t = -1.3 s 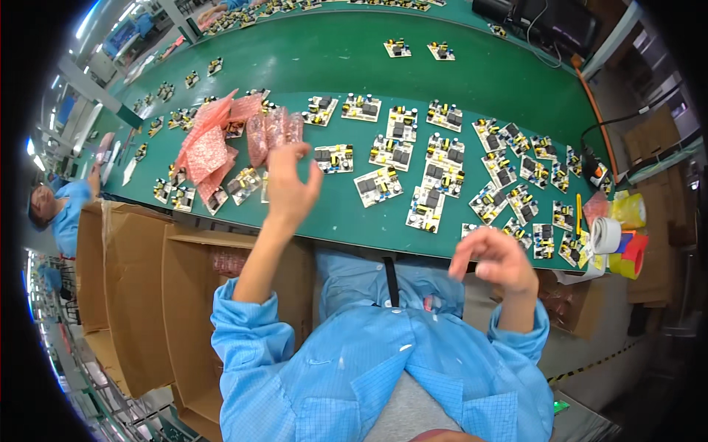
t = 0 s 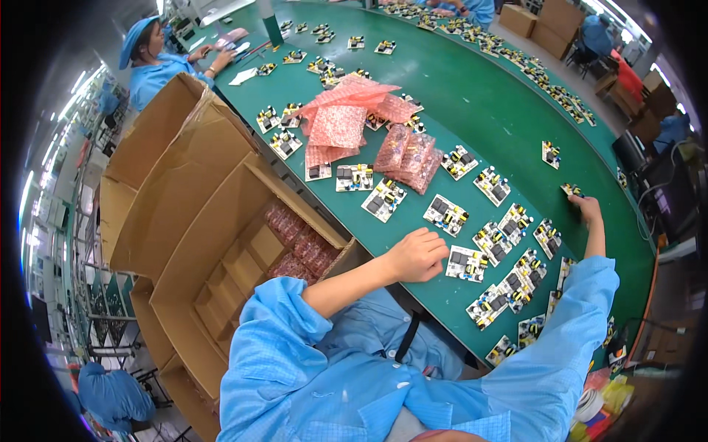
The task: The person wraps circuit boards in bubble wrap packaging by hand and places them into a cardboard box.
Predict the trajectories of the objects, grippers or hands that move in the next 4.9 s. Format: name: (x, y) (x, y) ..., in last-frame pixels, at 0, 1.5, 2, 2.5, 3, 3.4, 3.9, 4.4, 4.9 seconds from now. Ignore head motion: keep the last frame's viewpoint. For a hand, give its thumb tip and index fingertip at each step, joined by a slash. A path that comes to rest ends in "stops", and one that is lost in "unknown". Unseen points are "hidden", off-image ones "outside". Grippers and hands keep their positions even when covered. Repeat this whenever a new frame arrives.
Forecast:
white circuit board with yellow and black parts: (572, 191) (364, 437) (397, 426) (467, 375) (451, 323) (452, 310) (451, 303) (450, 298) (444, 295)
pink bubble wrap bag: hidden (422, 246) (421, 250) (421, 243) (424, 252) (414, 262) (413, 260) stops
left hand: (437, 259)/(441, 257) (408, 259)/(418, 252) (404, 267)/(416, 253) (408, 256)/(413, 249) (405, 267)/(414, 259) (413, 249)/(421, 242) (417, 268)/(421, 265) stops
right hand: (570, 196)/(575, 203) (367, 438)/(336, 391) (404, 414)/(401, 375) (491, 342)/(469, 326) (436, 322)/(464, 290) (432, 320)/(461, 295) (434, 316)/(465, 295) (435, 314)/(467, 288) (433, 312)/(457, 286)

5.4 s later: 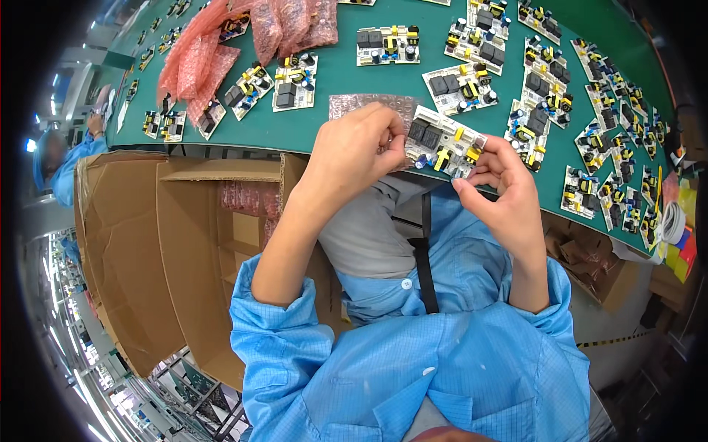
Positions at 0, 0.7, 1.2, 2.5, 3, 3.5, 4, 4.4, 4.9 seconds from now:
white circuit board with yellow and black parts: (445, 144) (449, 141) (440, 133) (410, 127) (400, 140) (395, 150) (222, 39) (233, 32) (245, 32)
pink bubble wrap bag: (374, 128) (390, 124) (405, 127) (391, 118) (391, 136) (392, 150) (222, 36) (233, 30) (245, 32)
left hand: (395, 139)/(392, 132) (403, 139)/(399, 130) (403, 139)/(404, 132) (405, 151)/(409, 146) (321, 130)/(277, 57) (398, 193)/(368, 83) (237, 36)/(230, 42) (238, 37)/(222, 37) (217, 76)/(195, 68)
right hand: (457, 179)/(469, 140) (469, 172)/(483, 119) (467, 169)/(478, 116) (431, 164)/(450, 102) (436, 182)/(447, 109) (429, 177)/(421, 106) (400, 188)/(390, 170) (393, 195)/(384, 180) (537, 266)/(528, 233)

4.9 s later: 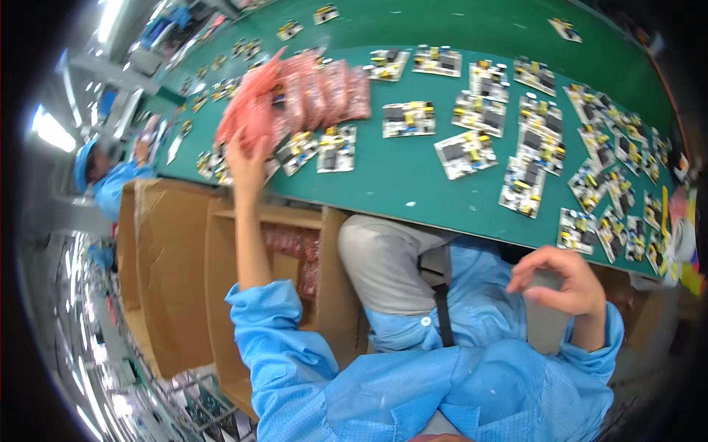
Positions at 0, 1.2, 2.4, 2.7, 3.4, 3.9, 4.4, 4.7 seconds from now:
white circuit board with yellow and black parts: (565, 30) (573, 31) (424, 195) (430, 193) (425, 208) (562, 294) (564, 300) (566, 304)
pink bubble wrap bag: (254, 122) (260, 137) (360, 154) (361, 166) (353, 167) (364, 177) (268, 137) (257, 126)
left hand: (265, 137)/(245, 127) (273, 163)/(271, 162) (381, 188)/(380, 179) (382, 190)/(380, 180) (374, 188)/(370, 177) (397, 211)/(392, 190) (282, 150)/(274, 147) (282, 119)/(276, 122)
right hand: (528, 296)/(517, 269) (564, 31)/(593, 35) (456, 211)/(445, 166) (450, 208)/(439, 169) (428, 233)/(432, 180) (605, 305)/(556, 272) (650, 332)/(649, 303) (658, 345)/(663, 321)

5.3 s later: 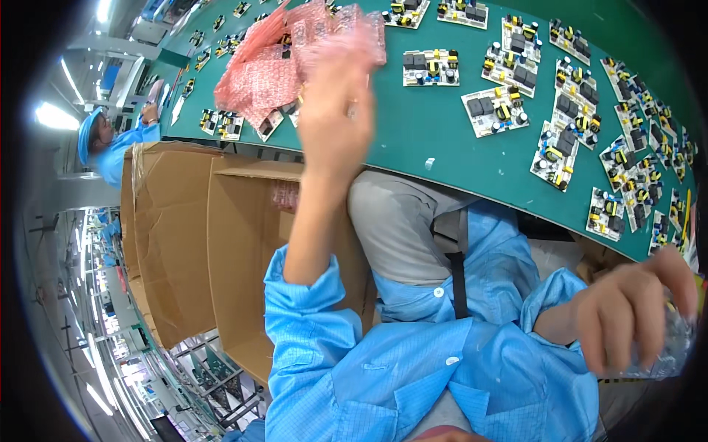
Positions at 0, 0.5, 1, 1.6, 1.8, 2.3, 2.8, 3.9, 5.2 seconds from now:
white circuit board with yellow and black parts: (664, 337) (519, 198) (495, 161) (503, 155) (515, 158) (516, 163) (483, 157) (473, 158) (481, 152)
pink bubble wrap bag: (338, 57) (420, 168) (426, 138) (417, 144) (417, 143) (418, 143) (426, 141) (436, 139) (441, 133)
left hand: (368, 79)/(371, 62) (409, 114)/(401, 121) (427, 147)/(429, 132) (434, 157)/(430, 150) (436, 152)/(431, 142) (436, 156)/(430, 148) (439, 157)/(438, 151) (448, 157)/(449, 150) (453, 161)/(461, 154)
right hand: (683, 312)/(689, 279) (525, 192)/(528, 146) (522, 161)/(530, 138) (520, 174)/(527, 140) (525, 182)/(535, 144) (532, 181)/(542, 135) (495, 181)/(508, 136) (483, 186)/(495, 138) (495, 180)/(506, 142)

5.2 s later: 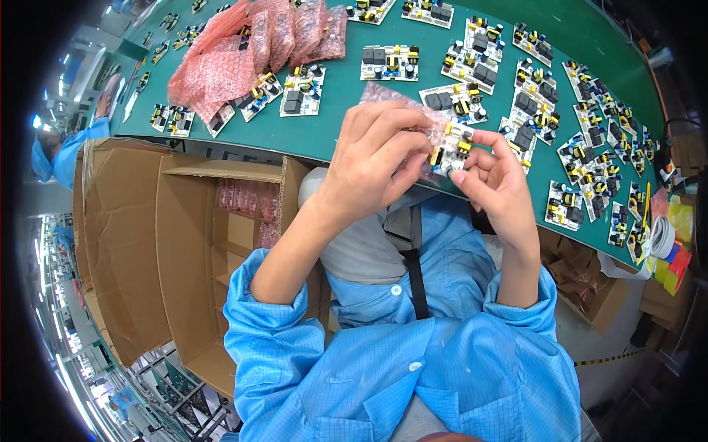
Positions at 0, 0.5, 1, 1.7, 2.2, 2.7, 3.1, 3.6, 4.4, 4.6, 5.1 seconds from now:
white circuit board with yellow and black parts: (440, 147) (433, 140) (417, 130) (402, 183) (399, 189) (425, 142) (252, 39) (241, 52) stops
pink bubble wrap bag: (400, 127) (399, 118) (401, 122) (387, 187) (392, 187) (422, 138) (252, 35) (241, 52) stops
pink bubble wrap bag: hidden hidden hidden hidden hidden (200, 78) (200, 78) (211, 70) (189, 53) (335, 79) (369, 128)
left hand: (413, 156)/(422, 148) (419, 155)/(427, 151) (366, 112)/(356, 75) (406, 167)/(427, 146) (421, 180)/(431, 166) (404, 135)/(415, 107) (225, 47)/(238, 39) (216, 71)/(197, 67) (193, 48)/(191, 52) (339, 128)/(334, 122) (385, 184)/(394, 146)
right hand: (456, 174)/(466, 138) (446, 167)/(461, 133) (441, 170)/(455, 131) (439, 205)/(427, 148) (433, 210)/(422, 152) (451, 179)/(449, 124) (471, 166)/(465, 135) (454, 194)/(448, 178) (461, 196)/(455, 181) (482, 196)/(472, 180) (541, 30)/(538, 12)

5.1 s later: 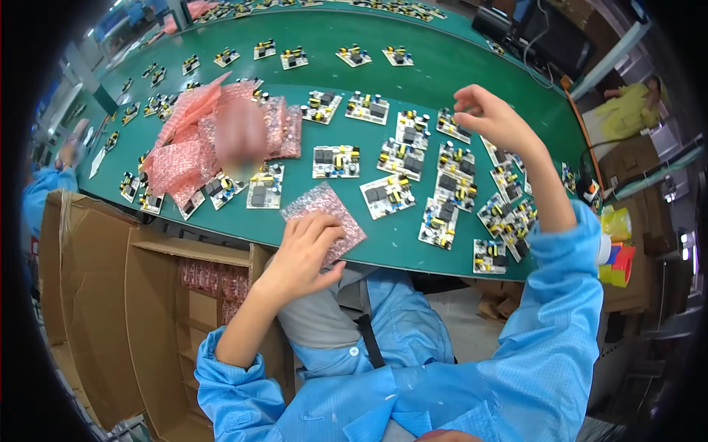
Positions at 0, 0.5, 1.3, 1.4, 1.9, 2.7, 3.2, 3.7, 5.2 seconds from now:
white circuit board with yellow and black parts: (397, 55) (403, 57) (418, 223) (428, 270) (424, 273) (391, 242) (390, 239) (359, 232) (359, 243)
pink bubble wrap bag: (324, 222) (329, 233) (314, 226) (318, 225) (322, 231) (305, 235) (306, 231) (311, 236) (329, 243)
left hand: (337, 265)/(343, 234) (343, 273)/(349, 245) (336, 246)/(332, 229) (343, 239)/(338, 222) (346, 242)/(334, 235) (322, 234)/(320, 227) (317, 229)/(312, 226) (322, 231)/(318, 227) (334, 237)/(334, 233)
right hand: (458, 117)/(458, 99) (394, 66)/(425, 46) (417, 248)/(414, 189) (417, 292)/(422, 229) (421, 252)/(421, 236) (400, 242)/(404, 223) (408, 236)/(408, 223) (378, 237)/(380, 212) (380, 250)/(377, 214)

